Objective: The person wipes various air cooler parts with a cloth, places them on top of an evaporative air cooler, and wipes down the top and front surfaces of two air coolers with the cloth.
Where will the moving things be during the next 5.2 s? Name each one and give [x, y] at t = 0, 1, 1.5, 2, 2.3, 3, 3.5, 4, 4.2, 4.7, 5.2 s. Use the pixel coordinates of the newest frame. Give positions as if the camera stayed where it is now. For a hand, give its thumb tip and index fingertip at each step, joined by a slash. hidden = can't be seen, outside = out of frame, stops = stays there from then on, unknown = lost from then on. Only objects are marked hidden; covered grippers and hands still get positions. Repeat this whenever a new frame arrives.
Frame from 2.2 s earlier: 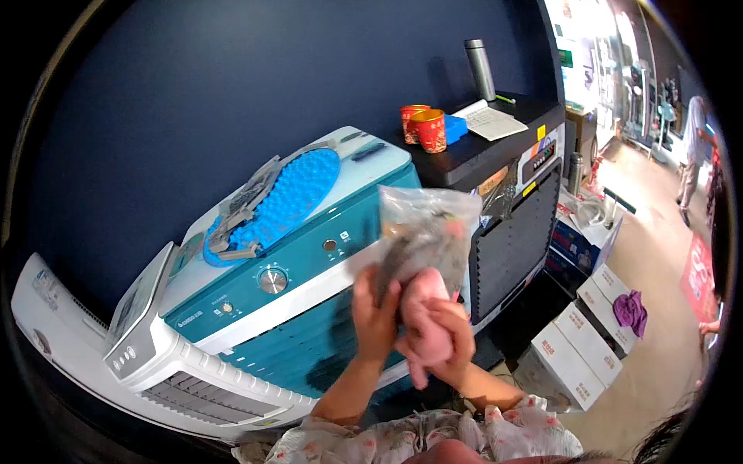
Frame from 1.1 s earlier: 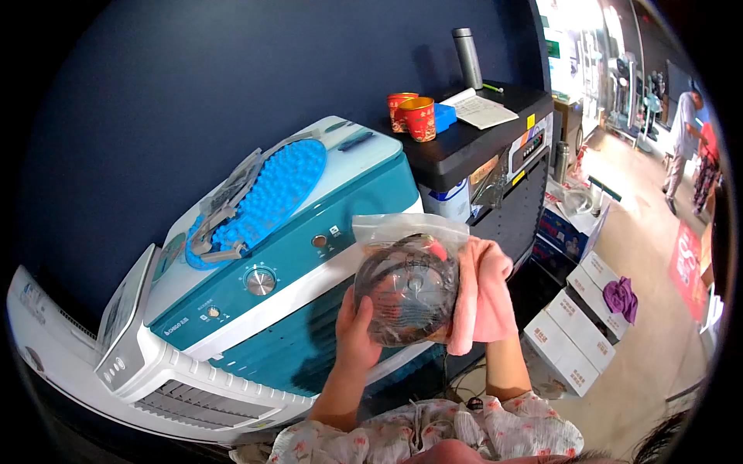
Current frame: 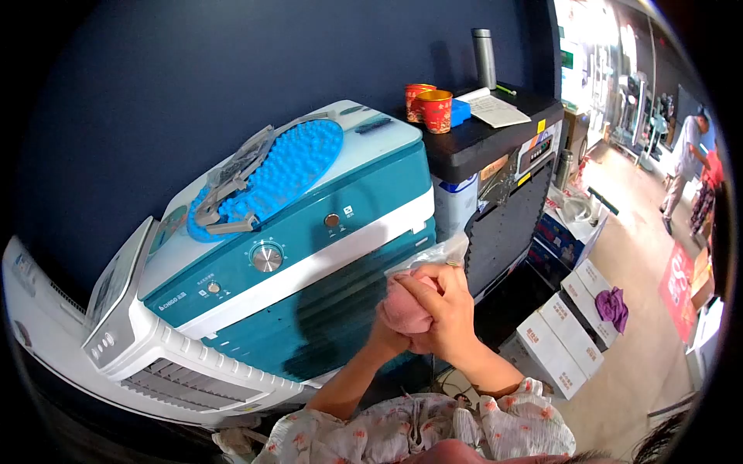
clear plastic bag with coiled cable and orange stripes: [427, 264] [401, 283] [417, 299] [413, 295] [415, 297] [387, 289] [380, 285] [369, 282] [395, 288] [384, 298] [386, 278]
pink cloth: [405, 306] [475, 327] [477, 324] [463, 293] [443, 281] [453, 273] [453, 286] [440, 341] [436, 339] [462, 352] [420, 294]
left hand: [428, 315]/[418, 277] [375, 295]/[371, 258] [391, 291]/[399, 293] [407, 290]/[409, 276] [408, 308]/[406, 293] [376, 288]/[374, 277] [344, 291]/[339, 276] [328, 297]/[325, 279] [358, 307]/[344, 283] [352, 297]/[377, 285] [390, 301]/[397, 273]
right hand: [407, 320]/[403, 281] [467, 313]/[460, 288] [466, 315]/[468, 297] [458, 304]/[457, 271] [448, 271]/[440, 245] [449, 277]/[452, 253] [455, 285]/[459, 263] [448, 327]/[434, 312] [441, 325]/[444, 306] [465, 348]/[469, 326] [425, 291]/[423, 267]

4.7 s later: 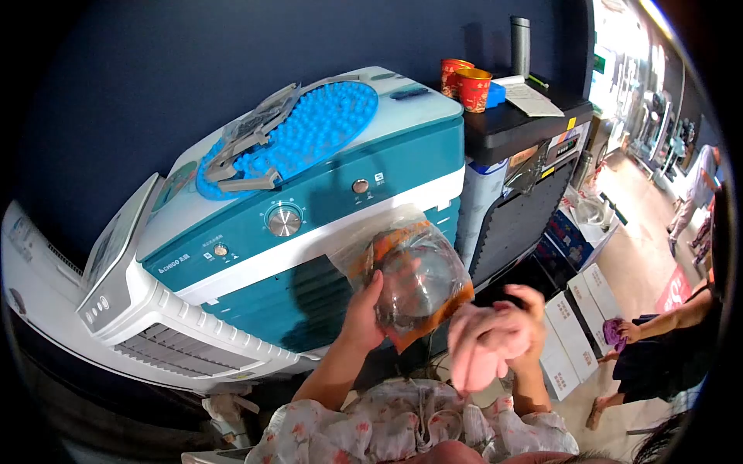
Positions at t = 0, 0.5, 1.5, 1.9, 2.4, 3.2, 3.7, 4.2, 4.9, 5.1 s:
clear plastic bag with coiled cable and orange stripes: [406, 276] [413, 255] [430, 261] [448, 246] [446, 255] [417, 285] [413, 289] [403, 282] [187, 125] [202, 133]
pink cloth: [484, 341] [449, 275] [511, 273] [472, 312] [493, 312] [498, 259] [499, 281] [488, 313] [486, 172] [330, 74]
left hand: [373, 272]/[399, 261] [416, 280]/[423, 251] [397, 280]/[422, 257] [434, 275]/[448, 246] [446, 270]/[440, 236] [397, 305]/[376, 248] [393, 305]/[384, 249] [385, 299]/[383, 247] [160, 120]/[161, 112] [174, 126]/[180, 121]
right hand: [487, 337]/[493, 315] [454, 273]/[457, 248] [534, 258]/[511, 248] [465, 299]/[481, 279] [483, 309]/[490, 282] [494, 255]/[497, 238] [489, 282]/[494, 252] [487, 309]/[480, 281] [480, 172]/[467, 145] [332, 83]/[320, 49]

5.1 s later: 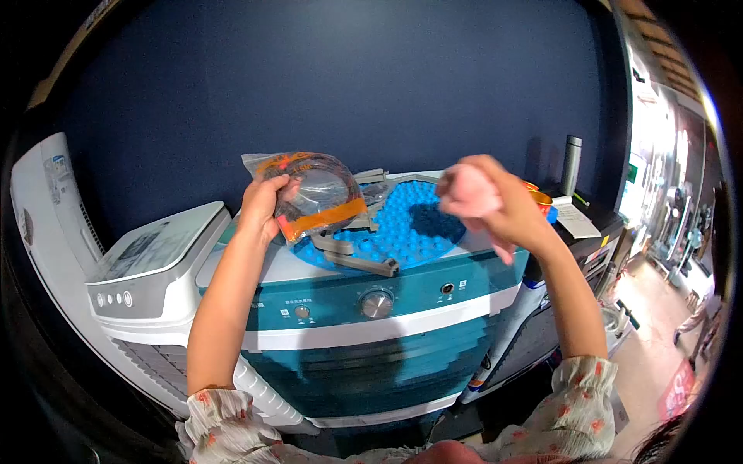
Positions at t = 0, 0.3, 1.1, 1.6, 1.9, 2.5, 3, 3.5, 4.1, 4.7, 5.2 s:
clear plastic bag with coiled cable and orange stripes: [310, 193] [275, 174] [392, 204] [401, 208] [407, 206] [414, 213] [411, 214] [412, 212] [421, 216] [424, 219] [428, 219]
pink cloth: [470, 197] [468, 230] [517, 294] [502, 289] [500, 289] [467, 333] [510, 332] [487, 284] [541, 312] [520, 309] [516, 311]
blue studded plastic disc: [385, 225] [388, 232] [411, 233] [410, 234] [415, 235] [423, 252] [424, 250] [424, 250] [428, 249] [431, 253] [423, 252]
bunch of gray plastic brackets with small parts bag: [361, 217] [361, 217] [385, 232] [400, 234] [400, 234] [390, 246] [388, 247] [393, 248] [401, 246] stops
left hand: [286, 174]/[289, 170] [248, 157]/[254, 158] [387, 187]/[379, 193] [390, 187]/[385, 192] [395, 192]/[387, 192] [400, 205]/[390, 200] [399, 209]/[389, 201] [395, 211]/[385, 204] [409, 200]/[403, 198] [412, 202]/[402, 200] [409, 202]/[398, 204]
right hand: [471, 206]/[466, 172] [475, 240]/[452, 223] [514, 257]/[498, 249] [498, 248]/[485, 243] [495, 248]/[481, 242] [467, 321]/[465, 291] [515, 314]/[506, 275] [485, 287]/[484, 261] [532, 261]/[517, 257] [512, 255]/[497, 254] [509, 259]/[492, 257]

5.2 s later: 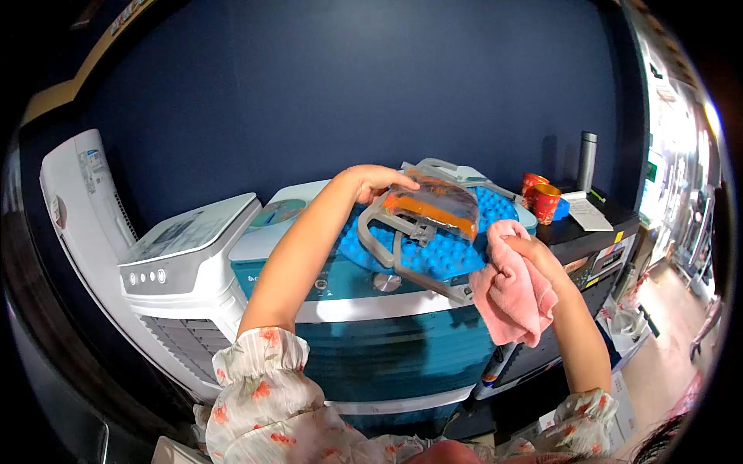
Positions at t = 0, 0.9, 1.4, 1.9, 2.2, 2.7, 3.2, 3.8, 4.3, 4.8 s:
clear plastic bag with coiled cable and orange stripes: [433, 203] [402, 147] [399, 96] [357, 108] [319, 133] [307, 192] [308, 198] stops
pink cloth: [512, 288] [494, 277] [482, 269] [503, 255] [516, 261] [512, 265] [523, 300] [517, 360] [555, 332] [486, 360]
blue studded plastic disc: [430, 233] [411, 225] [406, 209] [436, 204] [444, 208] [443, 208] [457, 224] [472, 244] [463, 231] [415, 311]
bunch of gray plastic brackets with small parts bag: [410, 227] [378, 188] [380, 152] [334, 163] [313, 177] [297, 212] stops
left hand: [418, 189]/[411, 193] [388, 147]/[391, 147] [378, 103]/[380, 103] [339, 108]/[342, 113] [305, 138]/[305, 141] [291, 189]/[290, 190] [282, 161]/[271, 169] [431, 286]/[428, 264] [437, 299]/[411, 275] [353, 365]/[335, 343]
right hand: [503, 237]/[491, 238] [484, 231]/[474, 231] [480, 217]/[469, 223] [495, 205]/[490, 206] [506, 212]/[500, 210] [504, 219]/[496, 220] [526, 257]/[517, 250] [517, 348]/[517, 334] [564, 306]/[553, 299] [480, 354]/[497, 324]

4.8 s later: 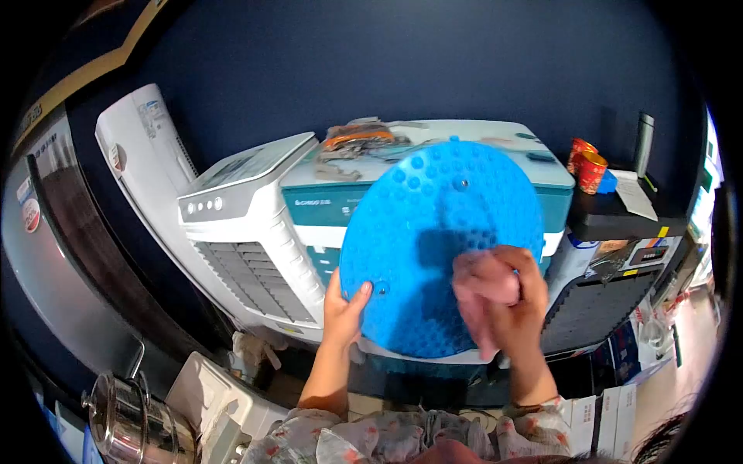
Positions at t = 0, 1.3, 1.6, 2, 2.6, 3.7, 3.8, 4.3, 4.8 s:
clear plastic bag with coiled cable and orange stripes: [358, 136] [358, 136] [358, 136] [358, 136] [358, 136] [358, 136] [358, 136] [375, 131] [365, 136]
pink cloth: [482, 292] [412, 235] [392, 271] [438, 270] [508, 270] [584, 299] [590, 285] [544, 231] [476, 218]
blue studded plastic disc: [441, 247] [401, 281] [408, 274] [403, 253] [419, 240] [534, 185] [535, 182] [503, 153] [496, 151]
left hand: [369, 281]/[359, 260] [337, 294]/[331, 278] [347, 285]/[341, 273] [337, 269]/[331, 255] [347, 246]/[342, 231] [435, 158]/[425, 180] [409, 152]/[397, 146] [380, 136]/[356, 116] [346, 135]/[335, 148]
right hand: [478, 286]/[497, 257] [410, 213]/[413, 194] [387, 283]/[375, 265] [452, 258]/[452, 240] [526, 262]/[528, 239] [604, 243]/[595, 235] [612, 222]/[601, 219] [548, 171]/[537, 179] [464, 165]/[463, 178]

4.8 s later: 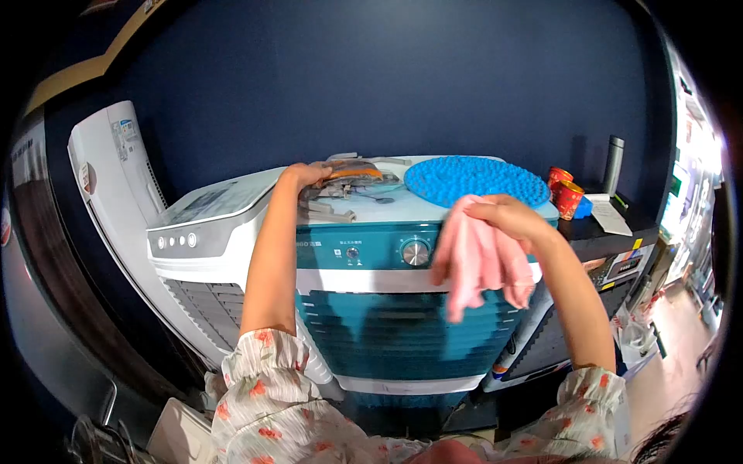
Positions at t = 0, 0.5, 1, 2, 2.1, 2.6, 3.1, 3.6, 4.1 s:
clear plastic bag with coiled cable and orange stripes: [352, 173] [351, 172] [355, 166] [463, 131] [477, 143] [494, 165] stops
pink cloth: [478, 258] [350, 265] [359, 258] [475, 370] [490, 383] [459, 384] [390, 392] [317, 424] [342, 425]
bunch of gray plastic brackets with small parts bag: [340, 191] [328, 192] [333, 186] [475, 159] [488, 168] [497, 188] [473, 186] stops
left hand: [335, 172]/[321, 185] [325, 168]/[324, 180] [325, 152]/[333, 167] [453, 129]/[451, 136] [471, 139]/[469, 147] [482, 146]/[477, 162] [395, 405]/[381, 374] [300, 430]/[298, 424] [338, 441]/[339, 431]
right hand: [468, 207]/[463, 218] [341, 228]/[352, 206] [359, 219]/[357, 204] [486, 344]/[478, 324] [501, 357]/[494, 337] [476, 362]/[471, 350] [386, 386]/[382, 379] [344, 425]/[334, 417] [353, 418]/[354, 420]

